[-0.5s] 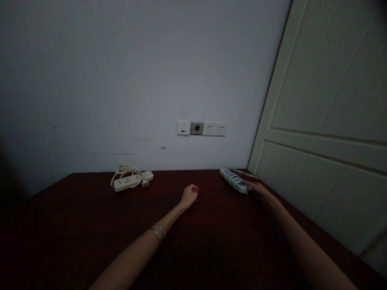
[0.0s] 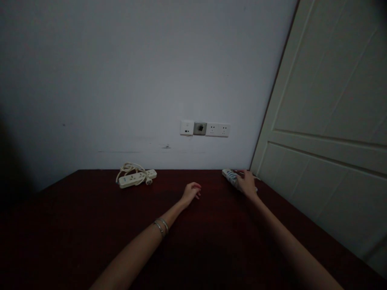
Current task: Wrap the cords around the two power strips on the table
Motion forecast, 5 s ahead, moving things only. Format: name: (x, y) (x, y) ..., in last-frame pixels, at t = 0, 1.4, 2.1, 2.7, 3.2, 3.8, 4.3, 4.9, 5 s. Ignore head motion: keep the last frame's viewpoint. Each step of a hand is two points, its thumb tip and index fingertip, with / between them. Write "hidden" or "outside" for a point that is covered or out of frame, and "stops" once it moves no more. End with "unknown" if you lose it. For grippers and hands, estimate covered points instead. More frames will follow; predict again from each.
cream-white power strip with cord: (137, 178) (138, 179) (142, 174) (164, 171) (160, 178) (158, 197) (157, 201) (162, 192) (162, 191)
left hand: (198, 191)/(201, 188) (131, 179)/(127, 174) (132, 173)/(132, 171) (153, 170)/(152, 160) (152, 173)/(150, 158) (151, 182)/(159, 164) (158, 186)/(164, 171) (160, 185)/(164, 170) (161, 183)/(164, 168)
right hand: (232, 176)/(230, 172) (186, 204)/(186, 198) (186, 197)/(184, 190) (171, 188)/(177, 182) (190, 172)/(191, 172) (218, 160)/(217, 162) (205, 189)/(212, 198) (204, 193)/(198, 196) (202, 194)/(190, 191)

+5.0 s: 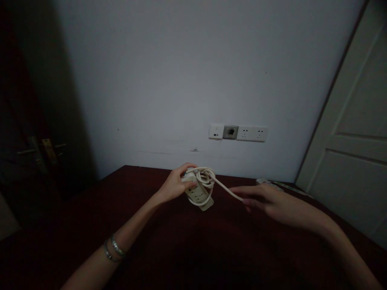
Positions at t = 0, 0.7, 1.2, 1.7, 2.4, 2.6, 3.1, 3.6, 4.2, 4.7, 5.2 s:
cream-white power strip with cord: (199, 192) (196, 196) (192, 201) (197, 206) (185, 202) (184, 199) (191, 209) (194, 220) (185, 209) (199, 224) (199, 234)
left hand: (195, 184)/(198, 170) (198, 181)/(199, 169) (198, 179)/(199, 171) (200, 182)/(204, 175) (193, 173)/(197, 172) (192, 176)/(198, 173) (200, 185)/(208, 180) (195, 174)/(199, 178) (185, 167)/(188, 172) (198, 176)/(203, 180) (195, 173)/(202, 179)
right hand: (242, 202)/(227, 197) (220, 180)/(216, 187) (216, 191)/(213, 187) (217, 177)/(217, 190) (206, 191)/(206, 194) (207, 193)/(206, 194) (211, 185)/(217, 187) (210, 188)/(217, 187) (218, 200)/(218, 199) (210, 191)/(208, 194) (210, 206)/(207, 203)

